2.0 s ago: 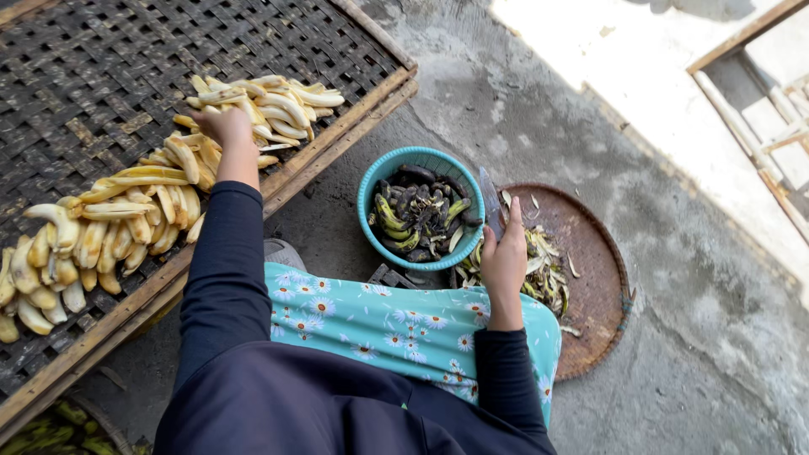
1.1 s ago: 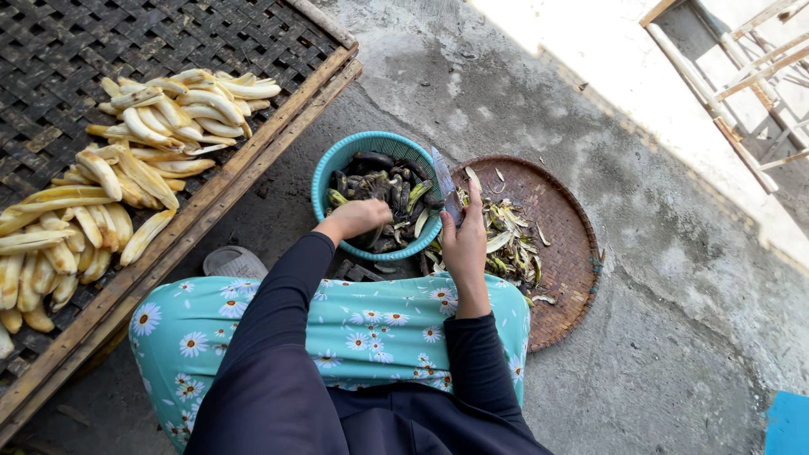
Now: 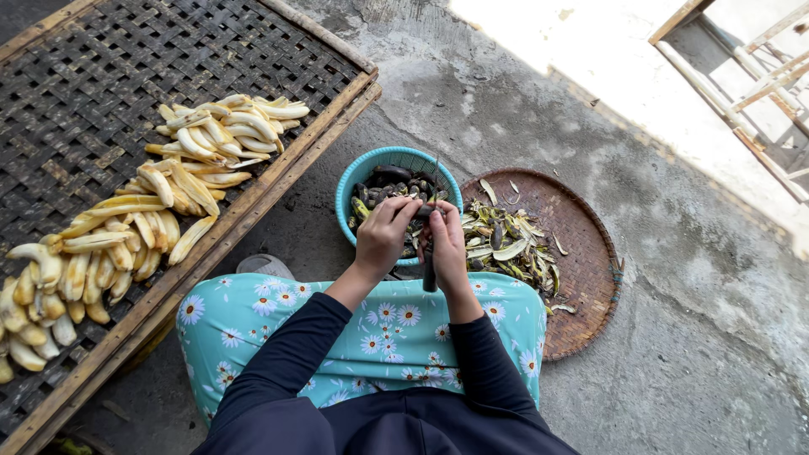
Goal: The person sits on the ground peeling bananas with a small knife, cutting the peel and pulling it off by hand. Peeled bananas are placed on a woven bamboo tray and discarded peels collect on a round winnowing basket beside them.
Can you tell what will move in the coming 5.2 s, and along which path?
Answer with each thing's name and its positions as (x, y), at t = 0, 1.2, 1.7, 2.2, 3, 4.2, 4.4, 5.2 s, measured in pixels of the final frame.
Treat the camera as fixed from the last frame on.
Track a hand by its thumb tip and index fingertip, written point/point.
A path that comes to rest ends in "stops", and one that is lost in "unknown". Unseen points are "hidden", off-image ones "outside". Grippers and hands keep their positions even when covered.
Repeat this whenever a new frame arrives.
small knife: (431, 227) (503, 241) (398, 215) (399, 212) (443, 218) (462, 216) (465, 216) (520, 255)
small dark-skinned banana: (420, 211) (369, 192) (381, 200) (378, 195) (415, 242) (423, 223) (425, 227) (407, 205)
left hand: (405, 215)/(416, 200) (383, 191)/(378, 178) (397, 202)/(391, 188) (396, 198)/(391, 182) (414, 251)/(431, 225) (428, 238)/(431, 220) (422, 233)/(434, 223) (418, 219)/(416, 201)
right hand: (437, 213)/(430, 204) (528, 215)/(538, 212) (408, 241)/(417, 202) (409, 240)/(409, 203) (456, 221)/(457, 192) (436, 219)/(435, 219) (453, 217)/(446, 218) (531, 213)/(536, 210)

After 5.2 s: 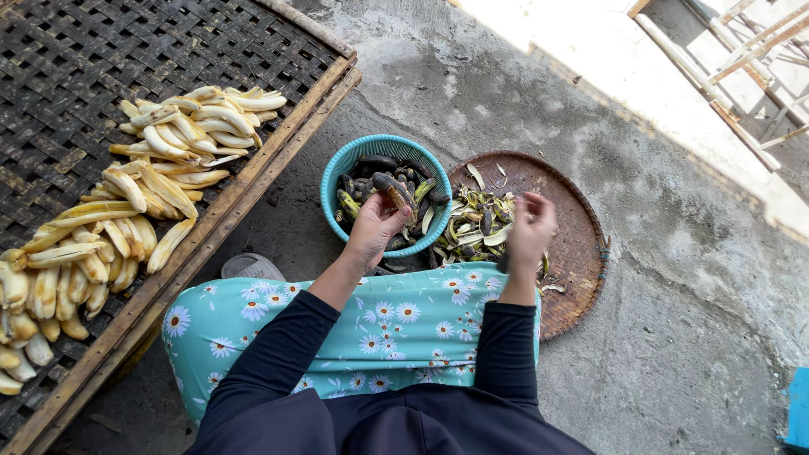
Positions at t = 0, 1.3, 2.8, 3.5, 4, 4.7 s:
small knife: (511, 240) (423, 195) (427, 220) (461, 192) (521, 198) (450, 209)
small dark-skinned banana: (394, 195) (409, 219) (391, 212) (399, 228) (399, 223) (408, 222)
left hand: (407, 209)/(403, 190) (409, 213)/(409, 201) (410, 227)/(403, 204) (398, 206)/(412, 203) (400, 208)/(415, 207) (411, 245)/(410, 210)
right hand: (520, 197)/(525, 194) (415, 214)/(415, 204) (415, 214)/(413, 211) (442, 199)/(442, 195) (506, 191)/(504, 200) (429, 214)/(427, 210)

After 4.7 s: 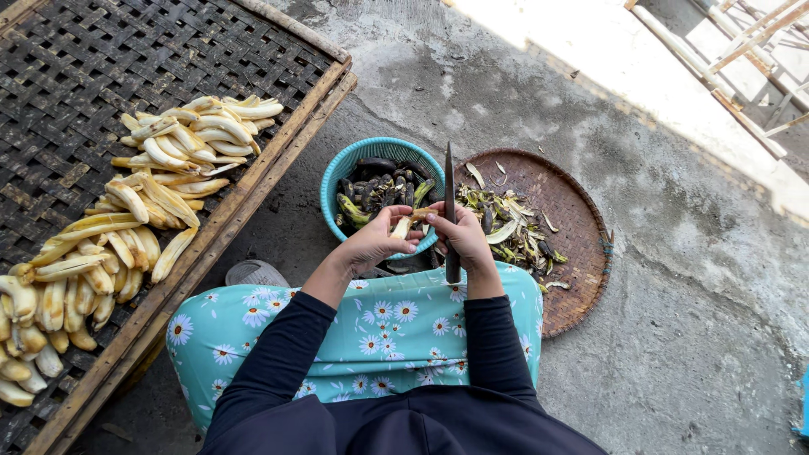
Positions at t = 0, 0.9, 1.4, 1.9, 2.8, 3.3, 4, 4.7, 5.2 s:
small knife: (450, 209) (391, 216) (372, 213) (382, 206) (405, 181) (475, 169) (464, 177) (401, 199) (397, 201)
small dark-skinned banana: (408, 224) (363, 195) (370, 198) (377, 196) (350, 196) (246, 190) (85, 182) stops
green-yellow spotted banana: (351, 210) (351, 210) (351, 210) (351, 210) (351, 210) (351, 210) (365, 211) (388, 195) (403, 228)
left hand: (412, 247)/(410, 211) (352, 181)/(369, 175) (365, 184)/(377, 173) (377, 185)/(386, 169) (368, 184)/(367, 180) (164, 114)/(91, 123) (382, 219)/(369, 212) (384, 178)/(392, 179) (399, 214)/(413, 214)
right hand: (429, 214)/(427, 211) (394, 226)/(392, 190) (391, 233)/(385, 198) (398, 224)/(393, 191) (418, 213)/(422, 176) (474, 200)/(498, 169) (462, 202)/(480, 174) (411, 221)/(423, 181) (413, 219)/(414, 204)

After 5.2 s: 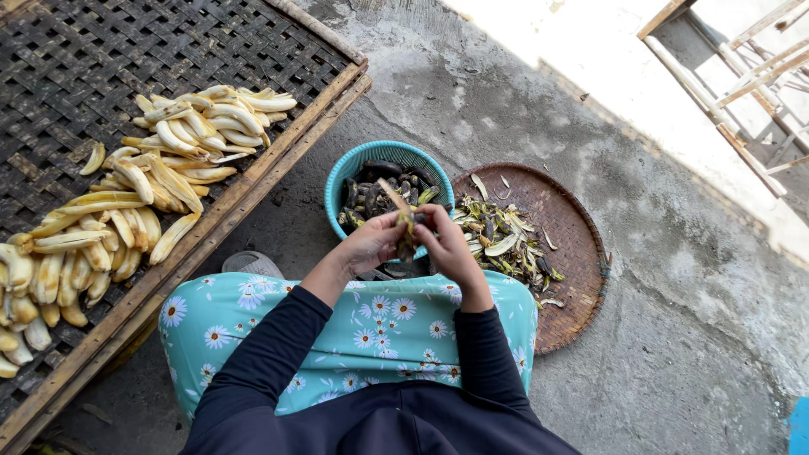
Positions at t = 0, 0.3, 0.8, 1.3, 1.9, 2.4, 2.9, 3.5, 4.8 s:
small knife: (401, 205) (515, 196) (396, 237) (434, 223) (399, 232) (397, 246) (417, 237) (500, 218) (528, 216)
green-yellow spotted banana: (406, 230) (403, 217) (401, 217) (410, 217) (409, 213) (408, 214) (406, 211) (412, 215) (403, 216)
left hand: (401, 218)/(415, 219) (390, 202)/(412, 208) (383, 197)/(408, 213) (391, 203)/(416, 214) (390, 203)/(412, 214) (390, 201)/(416, 213) (397, 207)/(415, 206) (404, 218)/(419, 199) (408, 213)/(415, 203)
right hand: (415, 224)/(417, 209) (510, 203)/(521, 206) (416, 256)/(404, 218) (442, 234)/(434, 202) (419, 257)/(405, 225) (420, 265)/(406, 226) (427, 246)/(415, 220) (507, 204)/(497, 199) (528, 216)/(553, 197)

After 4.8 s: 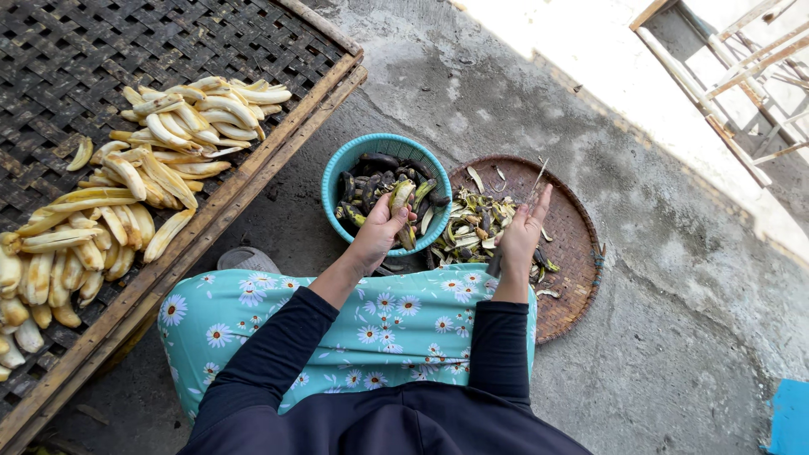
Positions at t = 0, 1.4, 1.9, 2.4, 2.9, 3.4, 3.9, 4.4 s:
small knife: (525, 209) (435, 211) (482, 237) (410, 206) (429, 192) (457, 219) (353, 231) (359, 227)
green-yellow spotted banana: (402, 210) (386, 204) (365, 187) (389, 198) (395, 213) (360, 206) (346, 200) (349, 202)
left hand: (406, 207)/(412, 197) (377, 195)/(389, 188) (361, 178)/(360, 164) (384, 193)/(387, 180) (398, 201)/(401, 190) (343, 179)/(358, 178) (324, 176)/(341, 170) (323, 173)/(342, 168)
right hand: (525, 208)/(549, 189) (418, 213)/(418, 209) (480, 204)/(483, 197) (412, 224)/(415, 212) (429, 212)/(430, 206) (461, 210)/(459, 189) (374, 252)/(365, 216) (377, 249)/(367, 213)

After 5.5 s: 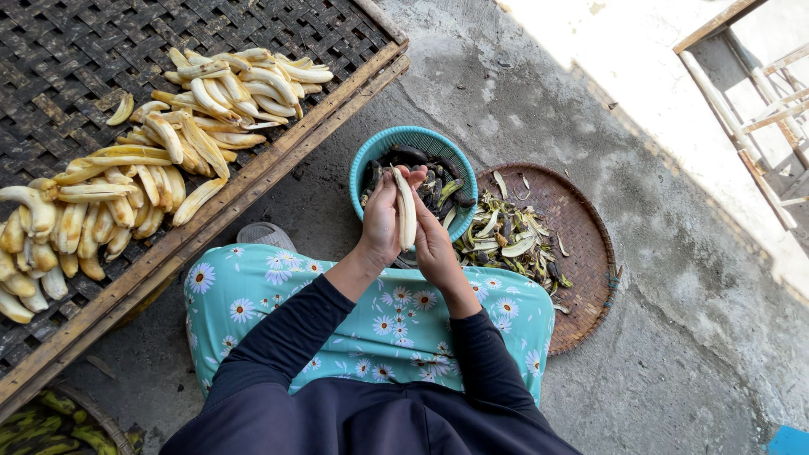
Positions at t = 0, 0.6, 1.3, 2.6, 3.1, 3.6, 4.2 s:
small knife: (412, 215) (457, 179) (485, 185) (435, 189) (425, 199) (494, 234) (466, 200)
green-yellow spotted banana: (404, 207) (347, 171) (210, 81) stops
dark banana with green stem: hidden hidden (371, 179) (421, 179) (422, 205) (437, 215) (438, 213)
left hand: (386, 173)/(406, 174) (345, 158)/(351, 162) (385, 221)/(383, 193) (415, 157)/(423, 158) (415, 188)/(427, 183) (430, 206)/(446, 203) (437, 212)/(439, 201)
right hand: (412, 221)/(409, 188) (457, 208)/(478, 173) (481, 209)/(505, 183) (439, 215)/(460, 180) (436, 221)/(433, 207) (511, 198)/(506, 194) (447, 208)/(450, 201)

